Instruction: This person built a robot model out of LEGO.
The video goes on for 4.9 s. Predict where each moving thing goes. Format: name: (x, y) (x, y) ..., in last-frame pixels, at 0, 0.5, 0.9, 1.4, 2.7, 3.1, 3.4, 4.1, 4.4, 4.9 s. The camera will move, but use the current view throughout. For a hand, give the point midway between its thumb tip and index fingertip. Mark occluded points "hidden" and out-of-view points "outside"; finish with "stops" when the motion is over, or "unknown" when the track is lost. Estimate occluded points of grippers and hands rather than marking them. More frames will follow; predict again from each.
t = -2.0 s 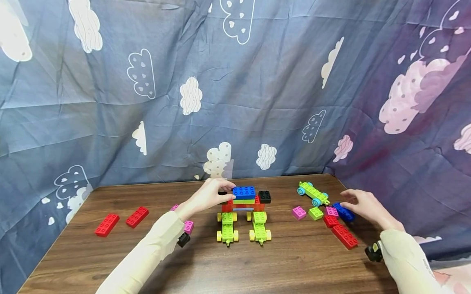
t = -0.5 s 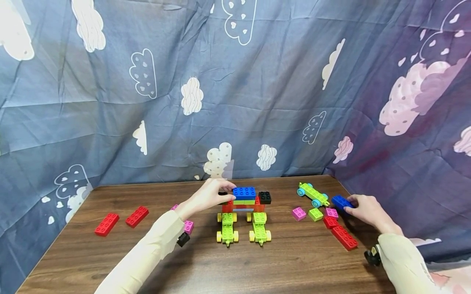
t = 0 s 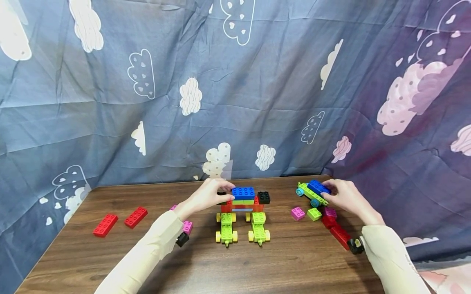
blue 2x4 brick: (319, 189) (297, 182) (285, 183) (271, 182) (247, 188) (244, 188) stops
right hand: (330, 190) (307, 184) (296, 183) (282, 184) (258, 188) (255, 189) (253, 188) (257, 186) stops

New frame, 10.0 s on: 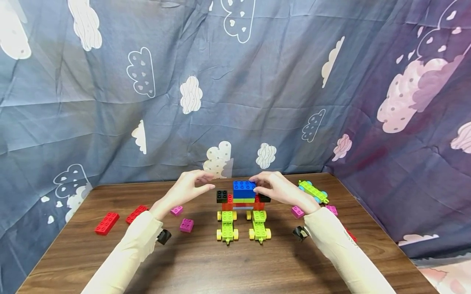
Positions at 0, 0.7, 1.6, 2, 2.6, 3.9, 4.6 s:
red 2x4 brick: (136, 215) (136, 215) (138, 213) (142, 211) (151, 195) (210, 177) (227, 179)
left hand: (221, 182) (169, 184) (150, 211) (151, 212) (161, 195) (219, 178) (238, 180)

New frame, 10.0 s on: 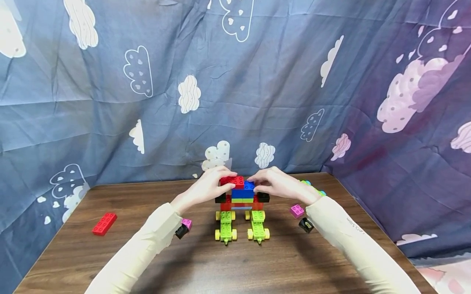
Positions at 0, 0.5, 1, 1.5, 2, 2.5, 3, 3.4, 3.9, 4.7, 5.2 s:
red 2x4 brick: (347, 237) (347, 237) (347, 237) (347, 237) (347, 237) (347, 237) (342, 233) (345, 231) (332, 210) (295, 188) (278, 182)
left hand: (244, 181) (243, 182) (239, 183) (232, 182) stops
right hand: (258, 186) (258, 186) (261, 187) (287, 187) (321, 197) (344, 221) (347, 235) (351, 231) (337, 210) (302, 188) (285, 183)

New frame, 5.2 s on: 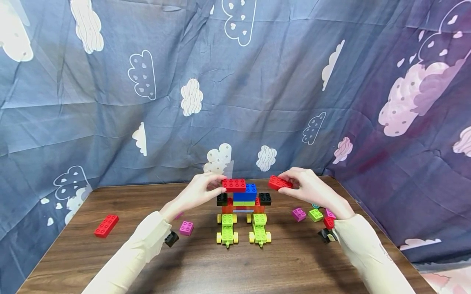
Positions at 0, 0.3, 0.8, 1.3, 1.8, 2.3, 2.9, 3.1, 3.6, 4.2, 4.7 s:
red 2x4 brick: (280, 184) (273, 184) (265, 184) (259, 185) stops
right hand: (286, 186) (279, 186) (271, 186) (266, 187) (263, 185) (259, 184) stops

